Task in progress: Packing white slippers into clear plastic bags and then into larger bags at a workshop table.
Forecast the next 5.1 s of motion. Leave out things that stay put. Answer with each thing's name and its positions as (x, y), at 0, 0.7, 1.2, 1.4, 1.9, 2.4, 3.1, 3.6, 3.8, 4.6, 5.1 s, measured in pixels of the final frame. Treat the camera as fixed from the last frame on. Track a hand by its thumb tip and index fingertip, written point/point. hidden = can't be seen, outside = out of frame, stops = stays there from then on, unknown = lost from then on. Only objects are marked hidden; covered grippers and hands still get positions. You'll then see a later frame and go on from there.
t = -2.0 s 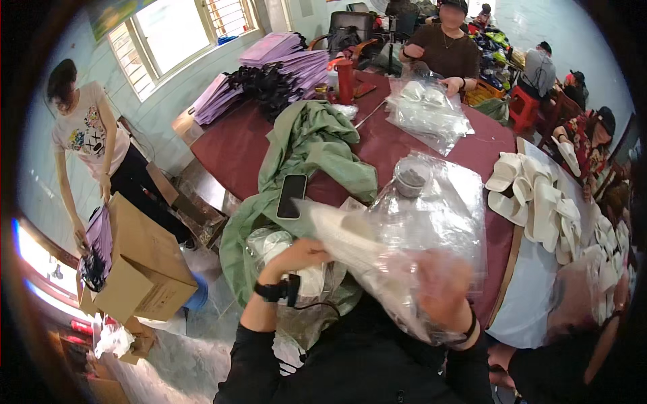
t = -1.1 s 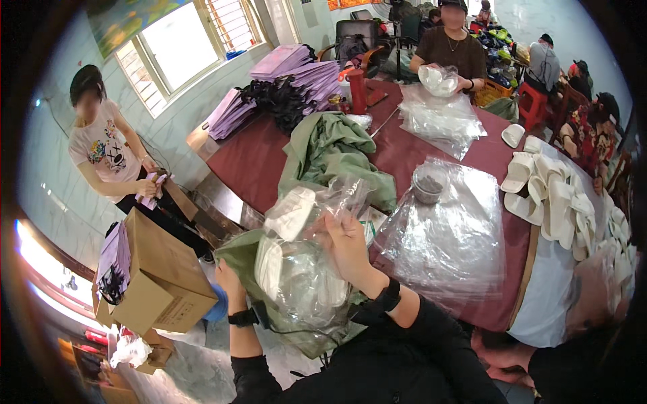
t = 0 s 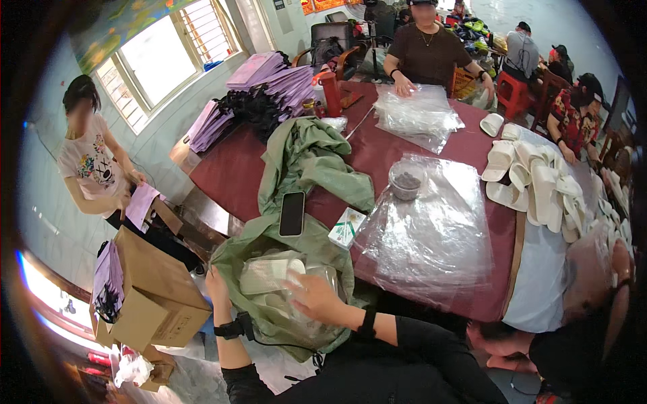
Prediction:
pair of white slippers in a clear bag: (283, 280) (291, 283) (300, 281) stops
green woven sack: (283, 288) (318, 286) (440, 252) stops
left hand: (213, 265)/(221, 268) (238, 249)/(234, 249) (322, 328)/(326, 328) (338, 324)/(341, 325) (336, 332)/(338, 334) (342, 320)/(344, 322) (372, 302)/(372, 305) (377, 297)/(375, 301) (377, 297)/(375, 301) (322, 347)/(321, 352) (313, 361)/(313, 365)
right hand: (294, 301)/(289, 279) (309, 326)/(304, 314) (419, 327)/(417, 316) (431, 346)/(429, 342) (427, 348)/(428, 346) (432, 398)/(432, 397) (421, 402)/(422, 401) (423, 392)/(426, 392) (427, 387)/(430, 387) (448, 321)/(445, 313) (441, 279)/(435, 270)

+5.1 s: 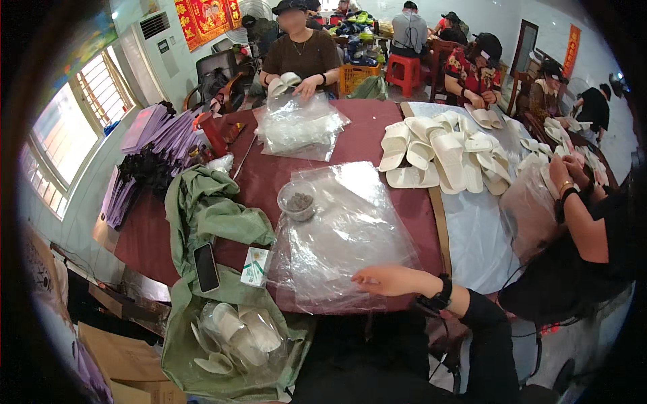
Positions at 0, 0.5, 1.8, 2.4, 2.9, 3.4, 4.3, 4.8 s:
clear plastic tub with dark contents: (297, 201) (297, 201) (302, 188) (304, 173) stops
pair of white slippers: hidden hidden (451, 159) (451, 159) (451, 159) (447, 163) (420, 208) (394, 243)
left hand: (290, 394)/(293, 398) (281, 386)/(284, 390) (342, 286)/(334, 271) (339, 286)/(334, 268) (338, 286)/(334, 269) (337, 287)/(334, 268) (340, 290)/(343, 272) (348, 300)/(342, 275)
right hand: (362, 288)/(354, 281) (316, 232)/(314, 216) (300, 211)/(302, 201) (301, 209)/(304, 183) (432, 179)/(450, 164) (433, 185)/(450, 181) (415, 255)/(417, 225) (391, 278)/(394, 258)

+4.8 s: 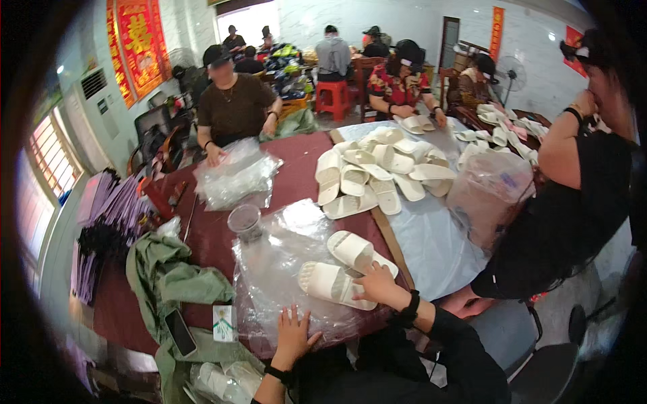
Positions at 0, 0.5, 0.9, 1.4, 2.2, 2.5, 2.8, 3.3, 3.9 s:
pair of white slippers: (349, 271) (349, 260) (370, 248) (359, 339) (360, 316) (362, 312) (352, 331) (356, 307) (357, 296)
left hand: (322, 333)/(309, 311) (321, 330)/(306, 309) (321, 327)/(305, 306) (314, 320)/(310, 305) (309, 300)/(308, 284) (311, 297)/(313, 282) (310, 298)/(309, 284) (316, 310)/(319, 292) (324, 302)/(324, 279)
right hand: (357, 302)/(355, 283) (343, 270)/(342, 257) (369, 269)/(372, 250) (377, 355)/(357, 337) (368, 334)/(362, 319) (366, 336)/(361, 317) (366, 344)/(349, 328) (356, 317)/(355, 305) (352, 324)/(355, 305)

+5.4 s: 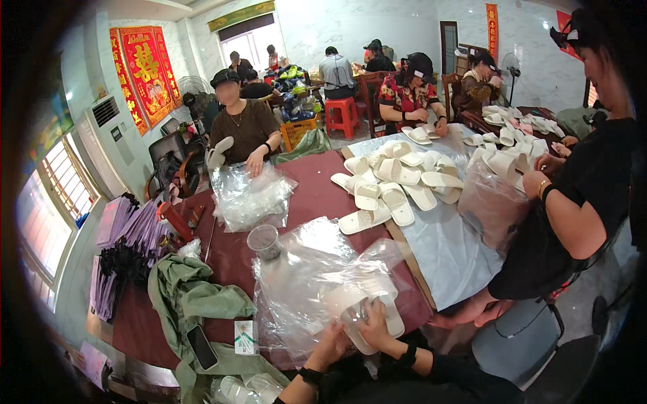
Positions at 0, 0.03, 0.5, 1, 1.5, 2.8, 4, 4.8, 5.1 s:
pair of white slippers: (362, 308) (361, 308) (359, 306) (370, 299) (373, 288) (359, 288) (355, 283) (348, 288) (350, 288)
left hand: (339, 321)/(349, 315) (344, 323)/(351, 316) (333, 319)/(342, 315) (352, 328)/(354, 322) (345, 325)/(345, 315) (339, 326)/(338, 319) (337, 327)/(337, 327) (334, 324)/(316, 317) (337, 325)/(331, 319)
right hand: (350, 318)/(361, 302) (351, 316)/(363, 301) (351, 318)/(358, 302) (360, 307)/(369, 295) (363, 299)/(373, 291) (349, 325)/(343, 305) (343, 312)/(345, 294) (349, 339)/(349, 316) (348, 336)/(350, 316)

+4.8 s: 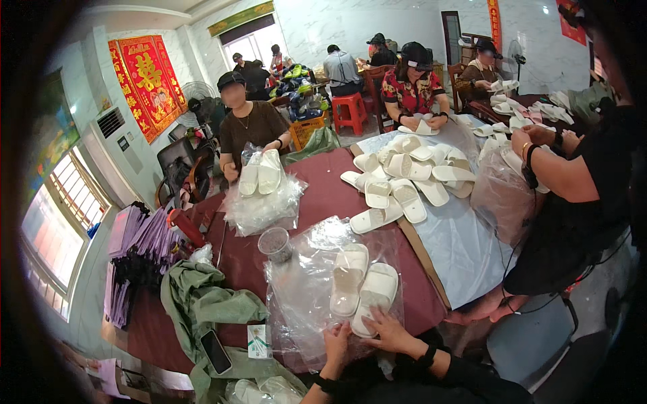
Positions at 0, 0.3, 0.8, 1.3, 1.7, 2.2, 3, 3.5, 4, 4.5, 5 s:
green woven sack: (249, 382) (249, 382) (249, 382) (249, 382) (249, 382) (249, 382) (249, 382) (249, 382) outside outside (255, 403)
pair of white slippers: (363, 288) (365, 288) (367, 283) (363, 285) (362, 284) (362, 286) (272, 362) (212, 359) outside outside (260, 394)
clear plastic bag: (349, 293) (350, 292) (351, 292) (351, 293) (351, 294) (358, 293) (261, 362) (202, 372) outside outside outside
left hand: (349, 325)/(331, 317) (352, 325)/(346, 319) (351, 329)/(345, 319) (355, 332)/(351, 321) (357, 331)/(352, 321) (352, 323)/(356, 321) (218, 342)/(236, 336) (243, 382)/(254, 371) outside outside outside/(190, 403)
right hand: (364, 340)/(364, 316) (363, 337)/(365, 317) (362, 330)/(362, 311) (369, 326)/(363, 312) (377, 323)/(375, 304) (412, 296)/(421, 288) (329, 332)/(330, 325) (268, 355)/(254, 336) (241, 402)/(224, 373) outside outside/(288, 402)

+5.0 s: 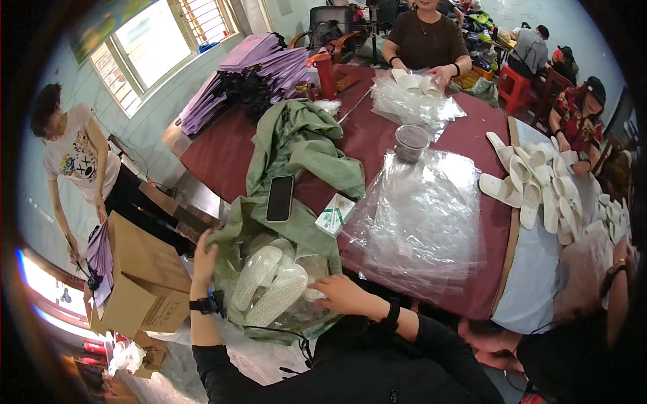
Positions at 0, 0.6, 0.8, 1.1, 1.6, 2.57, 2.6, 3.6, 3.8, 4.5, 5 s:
green woven sack: (275, 271) (292, 283) (287, 286) (283, 282) (288, 269) (321, 235) stops
clear plastic bag: (275, 284) (327, 275) stops
pair of white slippers: hidden hidden hidden hidden hidden (559, 221) (559, 221) (540, 231) (537, 228) (466, 265) (464, 266)
left hand: (216, 248)/(212, 234) (273, 288)/(272, 268) (259, 272)/(260, 269) (237, 240)/(236, 239) (242, 238)/(237, 238) (413, 269)/(419, 252) (413, 268)/(418, 252) (414, 269)/(419, 255) (413, 271)/(417, 256) stops
right hand: (316, 305)/(310, 289) (381, 268)/(385, 250) (389, 262)/(395, 245) (401, 258)/(408, 241) (405, 267)/(413, 246) (443, 261)/(447, 247) (451, 258)/(454, 245) (528, 226)/(534, 222) (527, 229)/(531, 223) (457, 262)/(459, 255) (455, 268)/(456, 264)

